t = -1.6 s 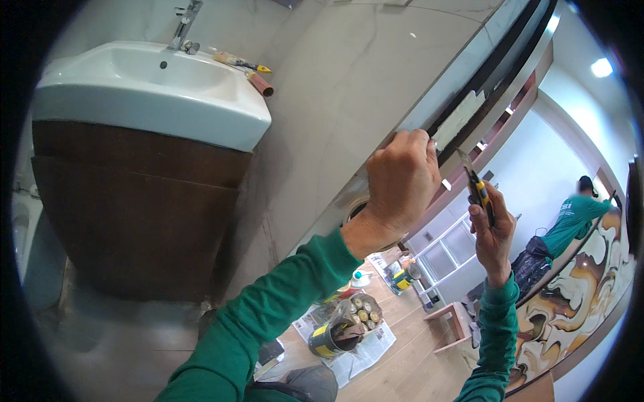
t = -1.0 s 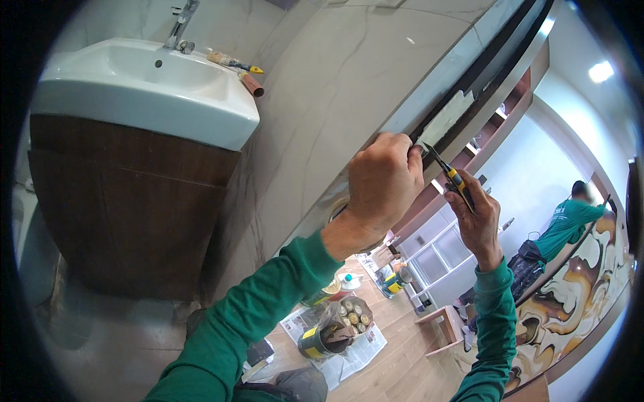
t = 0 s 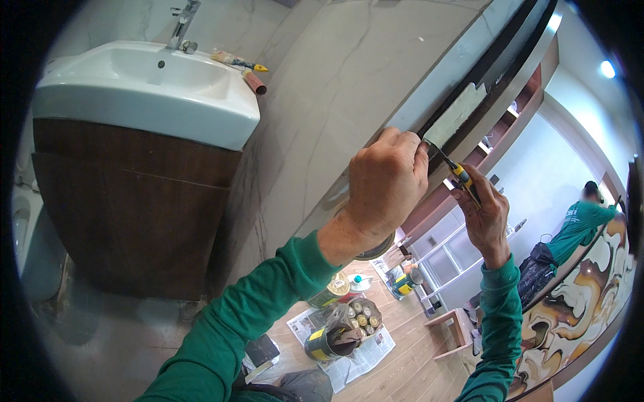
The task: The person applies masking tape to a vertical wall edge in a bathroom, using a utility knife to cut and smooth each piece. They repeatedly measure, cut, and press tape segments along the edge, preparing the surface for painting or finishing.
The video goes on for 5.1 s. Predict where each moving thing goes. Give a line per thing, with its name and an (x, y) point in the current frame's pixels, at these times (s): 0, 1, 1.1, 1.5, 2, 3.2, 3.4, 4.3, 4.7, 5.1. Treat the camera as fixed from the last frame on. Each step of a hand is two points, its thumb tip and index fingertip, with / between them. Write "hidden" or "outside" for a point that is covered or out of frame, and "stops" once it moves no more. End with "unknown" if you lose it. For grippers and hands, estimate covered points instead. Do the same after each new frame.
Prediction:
yellow and black utility knife: (462, 176) (463, 174) (463, 174) (459, 169) (460, 173) (476, 188) (500, 167) (389, 298) (389, 317) (387, 333)
roll of cream masking tape: (370, 239) (373, 243) (373, 243) (373, 241) (373, 239) (375, 240) (376, 238) (351, 308) (364, 309) (360, 326)
left hand: (420, 147)/(416, 146) (421, 149)/(418, 146) (422, 149)/(419, 146) (420, 150)/(418, 147) (418, 149)/(416, 146) (421, 151)/(413, 150) (417, 149)/(408, 147) (383, 290)/(399, 261) (405, 300)/(427, 264) (406, 223)/(430, 214)
right hand: (450, 192)/(461, 165) (452, 190)/(463, 161) (452, 190)/(462, 161) (448, 185)/(458, 156) (449, 189)/(461, 159) (464, 195)/(479, 169) (470, 174)/(491, 161) (368, 300)/(357, 289) (355, 326)/(361, 309) (356, 342)/(359, 333)

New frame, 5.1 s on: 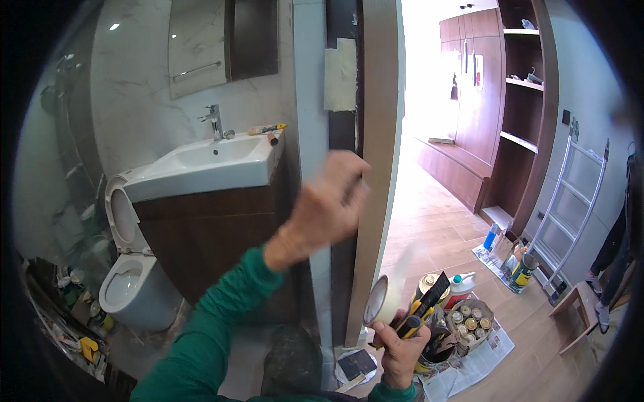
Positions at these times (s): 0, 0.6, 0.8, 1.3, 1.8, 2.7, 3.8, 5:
yellow and black utility knife: (419, 312) (409, 314) (403, 317) (405, 318) (412, 322) (400, 328) (438, 276) (395, 131)
roll of cream masking tape: (382, 303) (381, 307) (380, 308) (385, 311) (393, 314) (382, 323) (387, 259) (357, 147)
left hand: (358, 181)/(366, 162) (325, 96)/(329, 87) (326, 68)/(329, 60) (329, 58)/(324, 50) (340, 72)/(321, 62) (337, 68)/(322, 67) (371, 217)/(374, 202) (342, 67)/(339, 61)
right hand: (376, 319)/(387, 312) (378, 319)/(385, 317) (376, 319)/(384, 319) (379, 320)/(387, 321) (387, 322)/(393, 323) (376, 329)/(382, 332) (398, 287)/(399, 272) (365, 136)/(367, 143)

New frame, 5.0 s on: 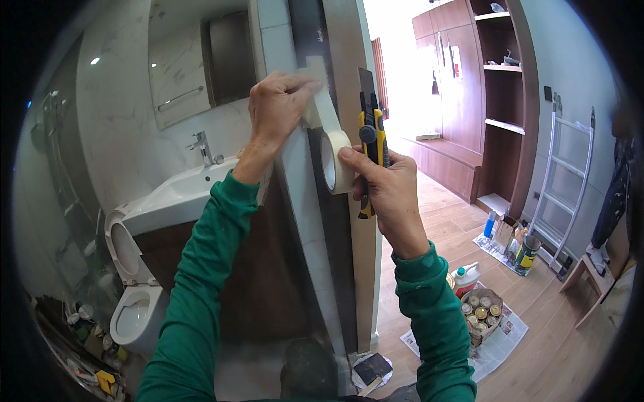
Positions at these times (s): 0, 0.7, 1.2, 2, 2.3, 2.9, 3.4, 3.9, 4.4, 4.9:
yellow and black utility knife: (372, 141) (373, 142) (371, 150) (368, 170) (368, 169) (360, 230) (221, 145) (259, 120) (272, 121) (270, 118)
left hand: (316, 85)/(312, 79) (316, 87)/(311, 78) (316, 78)/(301, 68) (316, 108)/(296, 69) (312, 82)/(299, 67) (309, 208)/(309, 189) (225, 134)/(226, 111) (258, 133)/(263, 108) (270, 131)/(279, 109) (265, 129)/(275, 102)
right hand: (343, 150)/(348, 156) (345, 152)/(348, 158) (343, 157)/(344, 166) (343, 179)/(340, 180) (341, 177)/(339, 177) (354, 252)/(369, 208) (320, 204)/(353, 171) (349, 167)/(333, 165) (351, 164)/(331, 169) (354, 162)/(333, 167)

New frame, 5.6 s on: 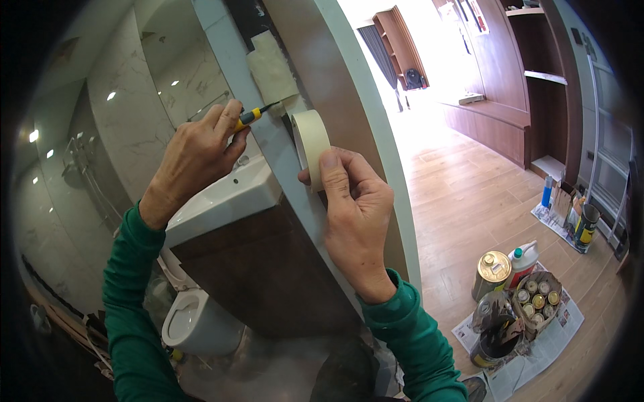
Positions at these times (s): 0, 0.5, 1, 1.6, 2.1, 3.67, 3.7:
yellow and black utility knife: (243, 121) (231, 129) (196, 126) (248, 95) (248, 97) (463, 272) (468, 273)
roll of cream masking tape: (312, 149) (310, 150) (322, 193) (344, 286) (369, 297) (436, 282) (442, 282)
left hand: (239, 133)/(242, 99) (226, 141)/(230, 104) (205, 117)/(202, 104) (292, 85)/(254, 79) (291, 81)/(248, 80) (316, 163)/(299, 141) (307, 144)/(294, 124)
right hand: (328, 152)/(312, 158) (329, 151)/(314, 159) (337, 197)/(327, 195) (339, 264)/(344, 273) (371, 285)/(369, 293) (425, 288)/(459, 263) (428, 288)/(461, 264)

